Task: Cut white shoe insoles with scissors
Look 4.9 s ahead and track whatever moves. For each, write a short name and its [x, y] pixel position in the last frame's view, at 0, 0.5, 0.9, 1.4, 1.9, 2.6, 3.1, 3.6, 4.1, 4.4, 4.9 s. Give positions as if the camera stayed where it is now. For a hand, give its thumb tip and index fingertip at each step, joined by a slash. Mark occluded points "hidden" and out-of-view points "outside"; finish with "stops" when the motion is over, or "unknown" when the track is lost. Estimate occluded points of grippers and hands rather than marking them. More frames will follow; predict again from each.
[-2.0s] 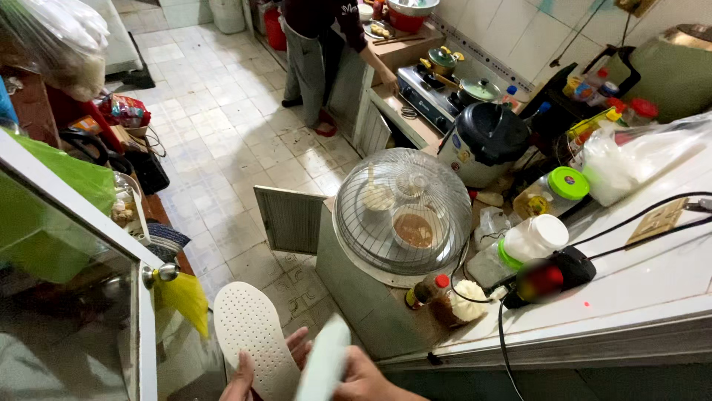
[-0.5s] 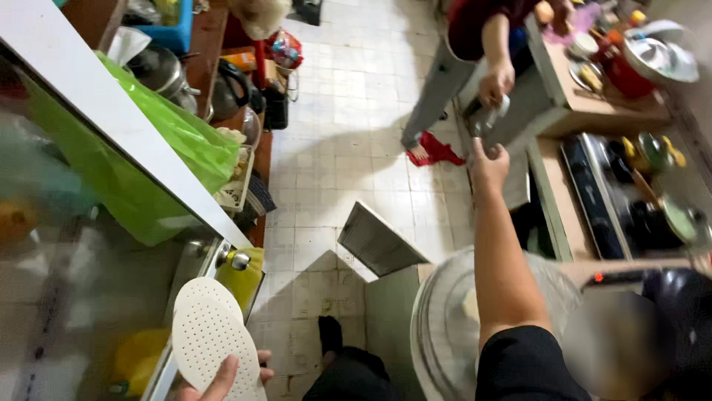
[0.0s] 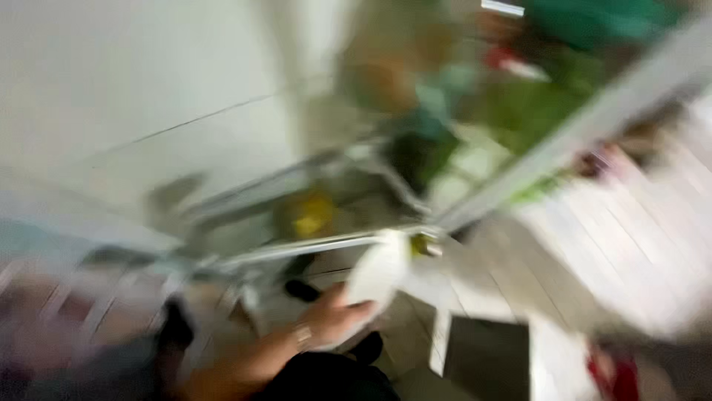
white perforated insole: [375, 284] [256, 282] [97, 354] [20, 384] outside outside outside outside outside outside outside
large metal scissors: outside outside [59, 377] outside outside outside outside outside outside outside outside
left hand: [372, 305]/[373, 306] [265, 315]/[272, 313] [125, 348]/[141, 353] [10, 396]/[46, 377] outside outside outside outside outside outside outside

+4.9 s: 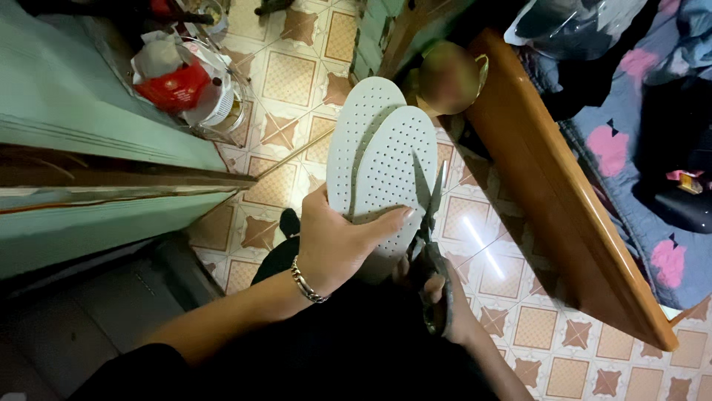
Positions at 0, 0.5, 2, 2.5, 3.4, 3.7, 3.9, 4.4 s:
white perforated insole: [393, 189] [392, 188] [405, 178] [408, 185] [410, 200] stops
white perforated insole: [347, 147] [346, 146] [359, 131] [361, 135] [367, 150] [369, 149] [367, 149] [371, 153]
large metal scissors: [427, 236] [426, 240] [440, 229] [443, 233] [445, 241] [448, 241] stops
left hand: [407, 212]/[386, 186] [409, 217]/[388, 185] [420, 210]/[396, 173] [423, 219]/[398, 182] [425, 233]/[399, 192] [427, 234]/[401, 187] [425, 233]/[397, 189] [427, 237]/[402, 194]
right hand: [419, 284]/[407, 268] [429, 281]/[405, 282] [434, 260]/[414, 275] [431, 261]/[415, 275] [435, 282]/[424, 259] [450, 273]/[423, 276] [441, 276]/[428, 280] [449, 272]/[422, 282]

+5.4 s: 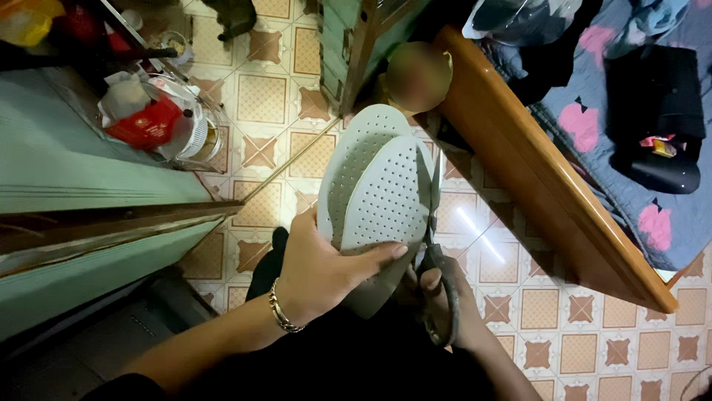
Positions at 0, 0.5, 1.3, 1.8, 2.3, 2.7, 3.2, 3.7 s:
white perforated insole: [385, 219] [385, 223] [385, 233] [381, 239] [377, 242] [376, 245] [432, 188] [417, 158]
white perforated insole: [342, 175] [344, 178] [348, 187] [346, 191] [343, 193] [342, 194] [274, 192] [335, 215]
large metal scissors: [431, 241] [433, 240] [439, 241] [439, 244] [439, 244] [442, 244] [478, 233] [469, 211]
left hand: [400, 249]/[369, 205] [400, 253]/[369, 203] [401, 262]/[380, 204] [395, 268]/[386, 220] [390, 277]/[379, 218] [389, 276]/[382, 225] [292, 180]/[278, 176] [370, 222]/[379, 192]
right hand: [431, 272]/[414, 290] [429, 271]/[420, 291] [437, 281]/[431, 295] [447, 283]/[422, 291] [445, 281]/[421, 290] [432, 280]/[435, 293] [483, 281]/[459, 289] [493, 259]/[431, 271]

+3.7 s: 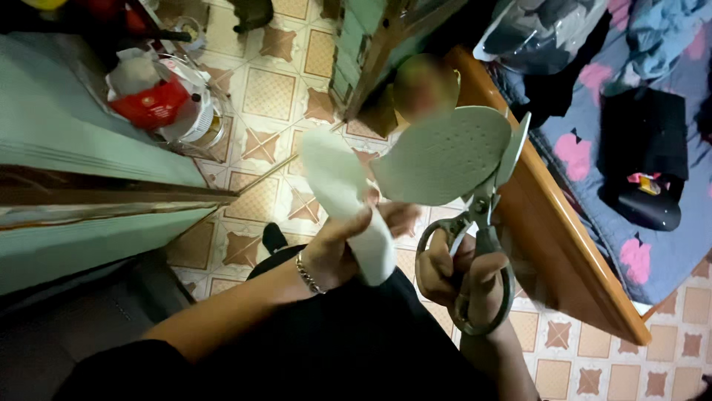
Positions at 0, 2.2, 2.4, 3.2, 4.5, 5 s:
white perforated insole: [437, 157] [396, 176] [393, 174] [388, 172] [388, 176] [383, 180]
white perforated insole: [348, 206] [321, 227] [311, 220] [303, 215] [292, 210] [286, 210]
large metal scissors: [482, 212] [450, 228] [449, 228] [450, 223] [455, 229] [455, 226]
left hand: [384, 215]/[390, 190] [386, 220]/[401, 222] [380, 219]/[366, 196] [375, 217]/[371, 217] [366, 216]/[372, 220] [364, 220]/[379, 218]
right hand: [503, 258]/[438, 268] [453, 259]/[412, 241] [452, 271]/[407, 267] [451, 266]/[415, 275] [470, 281]/[418, 275] [467, 284]/[420, 272]

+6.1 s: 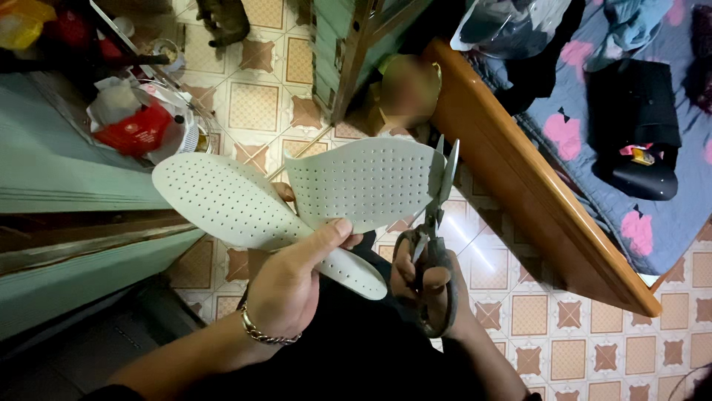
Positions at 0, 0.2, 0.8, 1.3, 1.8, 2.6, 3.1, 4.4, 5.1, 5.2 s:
white perforated insole: [356, 184] [361, 190] [344, 177] [350, 183] [345, 180] [344, 179] [344, 178] [346, 188] stops
white perforated insole: [261, 218] [267, 218] [262, 217] [259, 222] [253, 216] [245, 195] [243, 186] [252, 175] [246, 172] [245, 171]
large metal scissors: [433, 223] [436, 224] [415, 235] [421, 234] [415, 238] [418, 242] [416, 246] [416, 252] stops
left hand: [343, 227]/[349, 215] [346, 230]/[361, 222] [340, 215]/[308, 190] [364, 213]/[353, 175] [352, 210]/[361, 205] [339, 232]/[352, 215] [336, 244]/[350, 210] [343, 218]/[324, 185] [344, 219]/[307, 172] [342, 220]/[311, 183]
right hand: [443, 278]/[408, 275] [448, 275]/[415, 271] [421, 276]/[398, 281] [428, 283]/[394, 281] [423, 290]/[395, 284] [417, 287]/[410, 290] [422, 294]/[406, 296] [432, 301]/[409, 289] [426, 297]/[409, 300] [425, 300]/[411, 304]

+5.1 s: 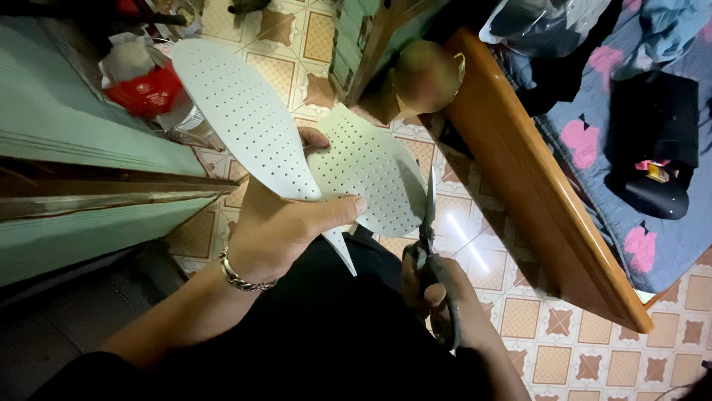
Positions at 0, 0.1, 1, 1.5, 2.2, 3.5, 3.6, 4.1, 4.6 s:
white perforated insole: [363, 173] [363, 173] [359, 176] [356, 181] [363, 189] [341, 177] [317, 157] [358, 181] [337, 185]
white perforated insole: [266, 143] [266, 142] [265, 143] [264, 144] [270, 146] [239, 147] [218, 148] [287, 159] [304, 188]
large metal scissors: [427, 243] [427, 244] [424, 243] [422, 244] [425, 247] [444, 223] [454, 212] [442, 178] [420, 168]
left hand: [363, 203]/[328, 150] [361, 204]/[331, 162] [359, 203]/[327, 149] [354, 205]/[325, 152] [356, 216]/[333, 156] [334, 205]/[307, 152] [322, 189]/[289, 148] [313, 193]/[309, 178] [360, 231]/[331, 205]
right hand: [441, 291]/[417, 292] [439, 294]/[418, 296] [429, 300]/[417, 291] [419, 283]/[417, 294] [440, 294]/[420, 295] [428, 263]/[424, 268] [431, 235]/[421, 251] [387, 201]/[399, 218] [374, 188]/[381, 190]

